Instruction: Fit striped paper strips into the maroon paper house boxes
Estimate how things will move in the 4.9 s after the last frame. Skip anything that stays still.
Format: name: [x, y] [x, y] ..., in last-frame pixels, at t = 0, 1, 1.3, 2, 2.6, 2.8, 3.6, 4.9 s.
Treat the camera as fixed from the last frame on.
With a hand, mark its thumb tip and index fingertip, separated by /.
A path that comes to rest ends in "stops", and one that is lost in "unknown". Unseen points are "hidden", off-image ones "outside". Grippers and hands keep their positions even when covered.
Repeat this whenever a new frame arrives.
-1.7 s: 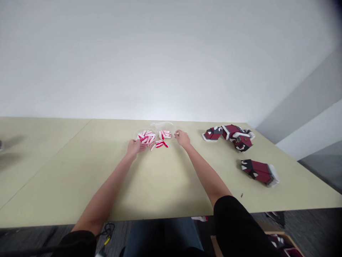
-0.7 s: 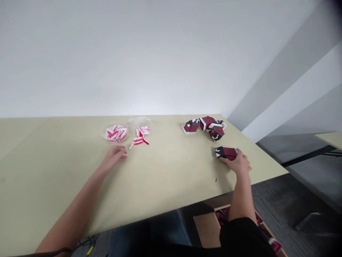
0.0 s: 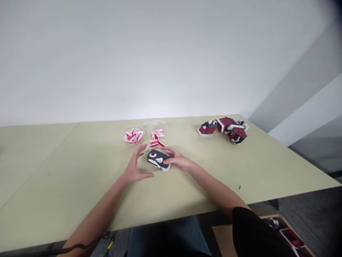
maroon paper house box: [159, 160] [136, 159] [132, 162] [130, 161] [130, 163] [130, 162] [131, 161] [143, 157]
red and white striped paper strip: hidden [163, 147] [150, 157] [146, 161] stops
left hand: [153, 174]/[146, 145] [145, 161]/[131, 145] [143, 162]/[132, 146] [140, 165]/[135, 150] [141, 166]/[137, 151] [141, 167]/[137, 150] [141, 167]/[137, 151] [145, 167]/[141, 149]
right hand: [163, 163]/[161, 148] [168, 150]/[164, 144] [150, 158]/[154, 154] [140, 163]/[152, 156] [141, 164]/[151, 157] [142, 164]/[151, 157] [142, 163]/[149, 157] [146, 164]/[149, 161]

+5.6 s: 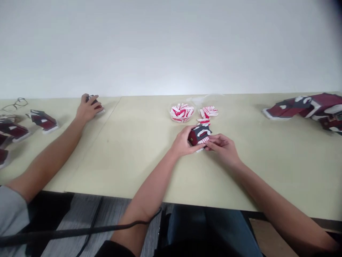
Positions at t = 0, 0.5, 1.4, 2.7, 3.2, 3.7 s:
maroon paper house box: [199, 136] [199, 134] [199, 137] [88, 126] [84, 122] [86, 123]
red and white striped paper strip: [204, 141] [199, 139] [192, 143] hidden hidden hidden
left hand: [205, 145]/[198, 126] [202, 141]/[201, 125] [198, 144]/[199, 127] [94, 122]/[79, 123] [94, 119]/[75, 124] [146, 114]/[112, 94]
right hand: [206, 142]/[207, 139] [202, 142]/[208, 138] [199, 147]/[202, 128] [307, 146]/[306, 142] [299, 124]/[299, 122] [286, 102]/[312, 95]

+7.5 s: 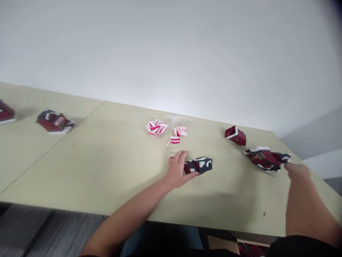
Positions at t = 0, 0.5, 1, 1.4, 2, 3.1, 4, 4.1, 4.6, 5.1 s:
maroon paper house box: [198, 166] [199, 166] [198, 164] [195, 160] [190, 155] [161, 134] [136, 136] [132, 135] [130, 137] [141, 142]
maroon paper house box: [235, 135] [235, 133] [235, 132] [237, 131] [242, 148] [206, 182] [214, 153] [178, 183] [135, 197] [234, 149]
left hand: [199, 174]/[189, 153] [200, 178]/[195, 160] [191, 168]/[194, 156] [189, 163]/[190, 152] [184, 158]/[184, 147] [158, 137]/[151, 127] [131, 135]/[126, 128] [127, 134]/[123, 128] [125, 137]/[120, 130] [136, 143]/[134, 134]

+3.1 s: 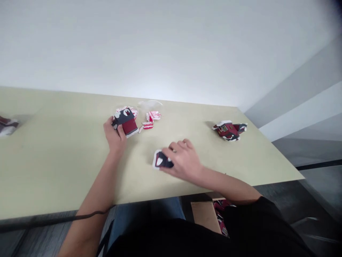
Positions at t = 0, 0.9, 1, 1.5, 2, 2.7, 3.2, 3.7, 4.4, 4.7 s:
maroon paper house box: [126, 122] [98, 128] [92, 127] [88, 130] [104, 133] [119, 138] [119, 134] [130, 142] [136, 147] [136, 148]
maroon paper house box: [163, 160] [176, 131] [139, 163] [97, 184] [200, 127] [206, 131] stops
red and white striped paper strip: hidden hidden hidden hidden hidden [146, 127] [147, 134] [146, 139] [144, 146] [144, 146]
left hand: [121, 125]/[112, 116] [90, 127]/[84, 121] [85, 127]/[79, 121] [81, 131]/[75, 124] [97, 135]/[93, 126] [112, 141]/[115, 130] [131, 139]/[108, 122] [131, 153]/[122, 135] [139, 160]/[131, 142] [139, 160]/[131, 143]
right hand: [159, 167]/[163, 154] [177, 129]/[186, 122] [147, 158]/[157, 147] [102, 185]/[112, 174] [197, 125]/[204, 118] [150, 129]/[148, 128] [147, 136]/[148, 133] [143, 142]/[142, 136] [136, 158]/[137, 143] [136, 158]/[139, 142]

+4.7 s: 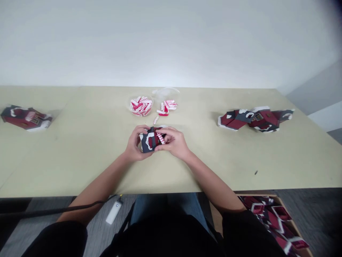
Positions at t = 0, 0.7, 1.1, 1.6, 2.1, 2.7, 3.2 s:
left hand: [156, 153]/[147, 135] [156, 153]/[146, 135] [156, 152]/[146, 134] [156, 152]/[146, 133] [155, 150]/[146, 131] [155, 149]/[147, 130] [149, 154]/[155, 133]
right hand: [153, 151]/[155, 133] [149, 150]/[154, 136] [154, 150]/[151, 135] [159, 145]/[154, 131] [158, 144]/[155, 134] [157, 142]/[155, 134] [161, 144]/[156, 127]

